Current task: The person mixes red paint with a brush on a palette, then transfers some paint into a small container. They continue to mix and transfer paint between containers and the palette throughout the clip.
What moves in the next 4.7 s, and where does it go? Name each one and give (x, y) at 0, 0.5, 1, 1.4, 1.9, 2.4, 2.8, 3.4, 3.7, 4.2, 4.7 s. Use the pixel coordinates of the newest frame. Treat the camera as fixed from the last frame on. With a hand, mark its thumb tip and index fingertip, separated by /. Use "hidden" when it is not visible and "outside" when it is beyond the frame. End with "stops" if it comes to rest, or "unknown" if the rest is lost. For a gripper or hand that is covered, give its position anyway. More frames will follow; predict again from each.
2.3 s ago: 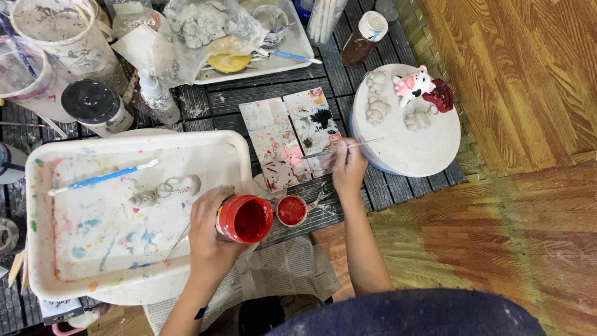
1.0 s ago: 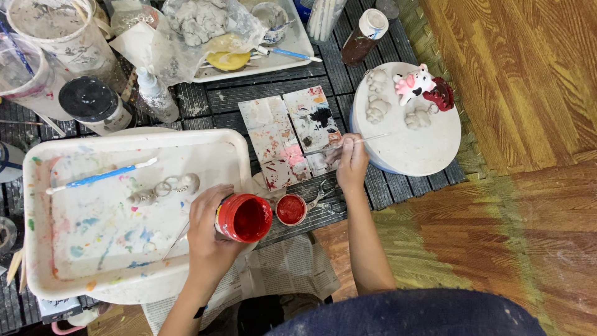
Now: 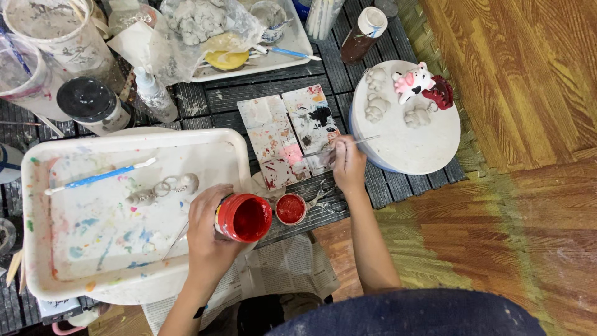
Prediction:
thin gray paintbrush: (339, 147) (341, 145) (340, 146) (344, 157) (341, 157) (347, 154) (347, 159) (373, 200) (355, 254) (369, 248) (363, 224)
right hand: (342, 142)/(335, 145) (338, 141)/(336, 142) (342, 141)/(338, 142) (344, 152)/(339, 154) (341, 151)/(337, 153) (351, 148)/(347, 152) (349, 152)/(345, 155) (377, 194)/(371, 201) (350, 257)/(351, 249) (368, 251)/(363, 241) (373, 229)/(366, 218)

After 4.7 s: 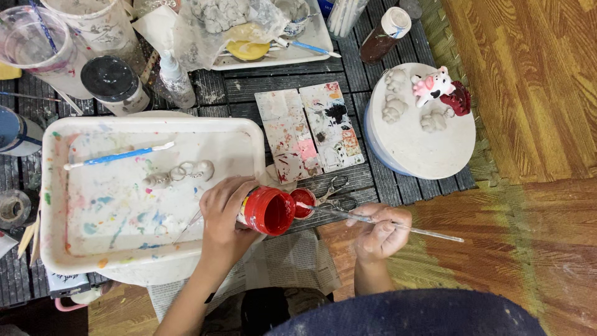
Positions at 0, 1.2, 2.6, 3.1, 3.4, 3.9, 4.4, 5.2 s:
thin gray paintbrush: (378, 221) (366, 162) (355, 148) (352, 152) (356, 150) (358, 153) (352, 151) (352, 148)
right hand: (388, 226)/(380, 215) (373, 156)/(364, 158) (352, 142)/(350, 143) (348, 145)/(346, 147) (354, 143)/(348, 147) (356, 148)/(352, 149) (351, 145)/(347, 147) (349, 144)/(346, 144)

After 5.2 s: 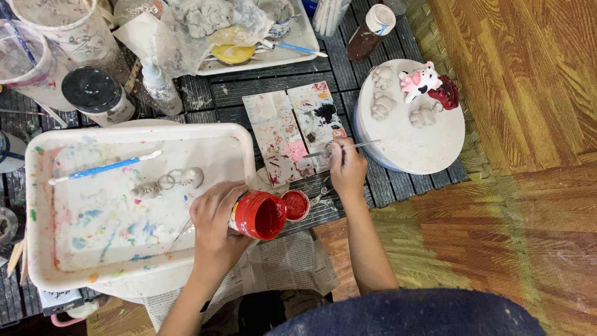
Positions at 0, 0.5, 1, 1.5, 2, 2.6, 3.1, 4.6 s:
thin gray paintbrush: (340, 148) (342, 147) (343, 149) (337, 147) (335, 150) (343, 146) (335, 145) (343, 134)
right hand: (337, 144)/(335, 144) (340, 141)/(338, 144) (340, 142)/(339, 143) (333, 141)/(331, 143) (331, 144)/(328, 145) (336, 140)/(333, 143) (333, 138)/(331, 140) (334, 130)/(331, 133)

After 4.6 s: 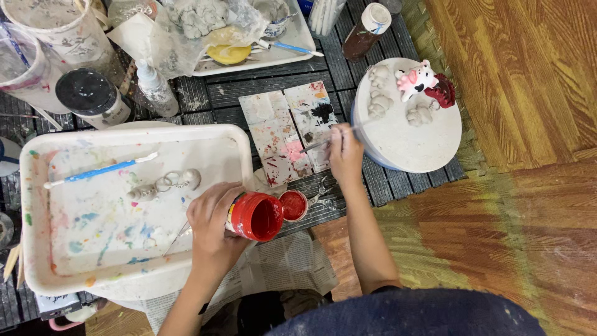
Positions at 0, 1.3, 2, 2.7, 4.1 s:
red paint jar: (256, 217) (256, 217) (255, 216) (255, 212) (292, 224)
thin gray paintbrush: (341, 133) (345, 144) (337, 171) (363, 193) (348, 212)
white jar lid with red paint inside: (293, 205) (293, 205) (293, 205) (293, 205) (319, 213)
left hand: (264, 227)/(241, 190) (263, 228)/(240, 191) (263, 227)/(240, 189) (263, 223)/(241, 188) (289, 254)/(290, 201)
right hand: (333, 129)/(330, 132) (343, 138)/(338, 141) (333, 171)/(336, 164) (353, 214)/(346, 202) (326, 231)/(345, 202)

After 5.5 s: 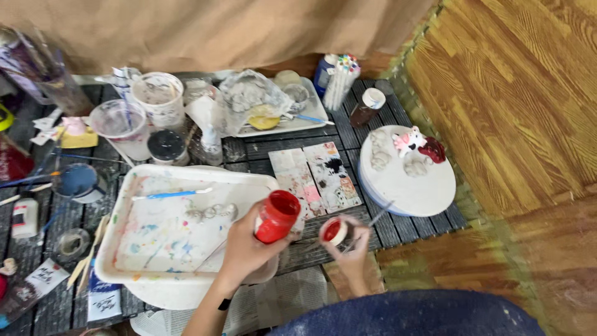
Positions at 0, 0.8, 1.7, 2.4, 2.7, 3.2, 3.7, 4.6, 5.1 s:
thin gray paintbrush: (369, 225) (389, 237) (320, 252) (318, 245) (347, 226) (348, 221) (348, 199) (357, 202) (323, 252)
white jar lid with red paint inside: (334, 231) (312, 234) stops
left hand: (290, 240)/(275, 202) (282, 232)/(270, 200) stops
right hand: (322, 241)/(349, 229) (397, 253)/(391, 244) (322, 260)/(319, 253) (329, 259)/(323, 250) (370, 224)/(358, 229) (375, 218)/(363, 223) (349, 195)/(345, 198) (360, 194)/(351, 199) (334, 267)/(329, 265)

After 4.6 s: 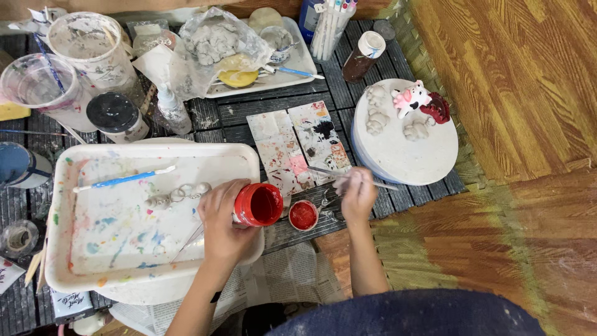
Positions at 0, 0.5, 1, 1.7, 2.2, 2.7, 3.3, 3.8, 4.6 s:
thin gray paintbrush: (352, 178) (314, 239) (311, 242) (320, 238) (337, 200) (351, 175) (340, 169) (339, 166) (332, 162)
right hand: (355, 169)/(344, 174) (327, 257)/(322, 252) (317, 257)/(311, 245) (334, 244)/(329, 241) (362, 191)/(351, 199) (362, 167)/(350, 173) (344, 160)/(336, 164) (339, 157)/(333, 161) (341, 153)/(334, 159)

